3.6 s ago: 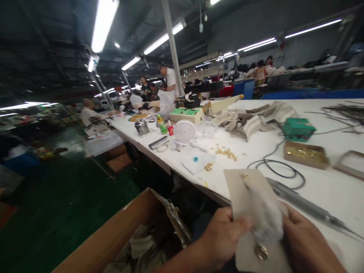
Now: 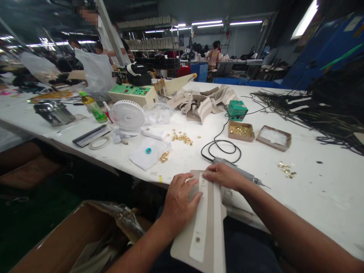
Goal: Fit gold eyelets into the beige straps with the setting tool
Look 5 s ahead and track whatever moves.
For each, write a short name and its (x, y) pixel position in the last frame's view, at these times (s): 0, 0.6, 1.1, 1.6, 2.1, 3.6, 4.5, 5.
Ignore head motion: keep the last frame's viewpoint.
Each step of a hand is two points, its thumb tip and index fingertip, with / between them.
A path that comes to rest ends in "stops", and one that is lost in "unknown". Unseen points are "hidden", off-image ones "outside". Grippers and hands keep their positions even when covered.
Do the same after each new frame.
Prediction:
beige striped strap panel with wrapped handle: (202, 221) (200, 219) (201, 219) (202, 224) (201, 220) (200, 219) (204, 197) (178, 209)
gray corded electric screwdriver: (239, 171) (239, 171) (236, 171) (239, 169) (257, 156) (250, 163) hidden hidden
left hand: (197, 192)/(199, 181) (199, 195)/(200, 181) (204, 187)/(203, 183) (206, 189)/(204, 183) (207, 188)/(206, 180) (206, 185)/(204, 181) (210, 200)/(200, 178) (172, 210)/(167, 202)
right hand: (203, 174)/(208, 181) (203, 178)/(207, 184) (221, 166)/(222, 163) (231, 167)/(230, 163) (215, 156)/(218, 162) (200, 162)/(206, 166) unknown

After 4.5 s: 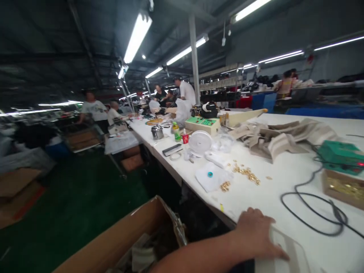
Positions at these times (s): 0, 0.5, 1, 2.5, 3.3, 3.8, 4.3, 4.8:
beige striped strap panel with wrapped handle: (283, 254) (251, 244) outside outside outside outside outside outside
gray corded electric screwdriver: hidden hidden hidden outside outside outside outside (359, 237)
left hand: (294, 264)/(274, 225) (245, 241)/(235, 229) (227, 260)/(225, 252) (293, 260)/(294, 266) (301, 261)/(299, 250) (302, 262)/(298, 248) stops

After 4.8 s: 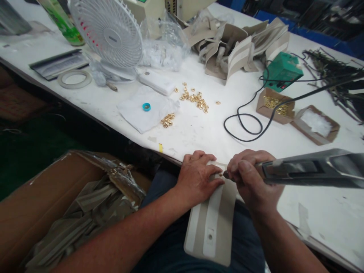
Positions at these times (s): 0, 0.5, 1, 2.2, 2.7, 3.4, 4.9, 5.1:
beige striped strap panel with wrapped handle: (212, 215) (211, 214) (213, 213) outside outside (207, 239) outside outside
gray corded electric screwdriver: (301, 169) (296, 168) (293, 172) (260, 162) stops
gold metal buckle: hidden hidden hidden hidden outside (222, 264) (283, 238) outside
left hand: (224, 181)/(222, 172) (224, 181)/(222, 173) (224, 181)/(221, 173) outside/(187, 263) outside/(213, 247) (216, 266)/(217, 239) unknown

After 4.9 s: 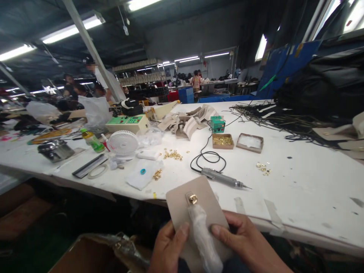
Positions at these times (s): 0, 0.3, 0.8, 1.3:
beige striped strap panel with wrapped handle: (198, 224) (207, 226) (200, 226) (201, 237)
gold metal buckle: (193, 199) (207, 212) (201, 216) (199, 221)
right hand: (213, 226)/(206, 228) (218, 213)/(217, 202) (204, 219)/(207, 224) (202, 222)/(201, 231)

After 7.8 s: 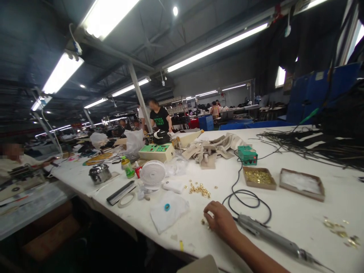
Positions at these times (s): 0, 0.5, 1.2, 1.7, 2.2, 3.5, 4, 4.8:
small gold ring fitting: hidden hidden (247, 252) (247, 251) (246, 244) outside outside hidden
right hand: (209, 214)/(206, 216) (230, 242)/(227, 243) (250, 253)/(250, 252) (249, 252)/(250, 257) (249, 246)/(246, 245) outside outside outside

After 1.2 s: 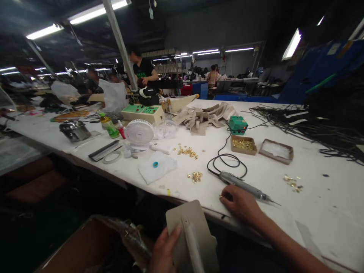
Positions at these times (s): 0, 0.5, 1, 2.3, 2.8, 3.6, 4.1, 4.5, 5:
beige striped strap panel with wrapped handle: (192, 239) (191, 240) (190, 241) (190, 231) (191, 227) (194, 226) (184, 229) (221, 238) (234, 249)
small gold ring fitting: (221, 196) (221, 196) (221, 191) (193, 223) (195, 220) hidden hidden hidden hidden
left hand: (181, 223)/(181, 217) (182, 223)/(184, 214) (180, 223)/(185, 216) (185, 232)/(187, 226) (190, 237)/(191, 220) (193, 247)/(192, 217) (194, 247)/(177, 222) (220, 235)/(217, 220) (227, 210)/(225, 202)
right hand: (223, 197)/(222, 196) (222, 197)/(222, 199) (223, 193)/(221, 192) (197, 225)/(194, 229) (197, 222)/(194, 224) (195, 240)/(191, 221) unknown

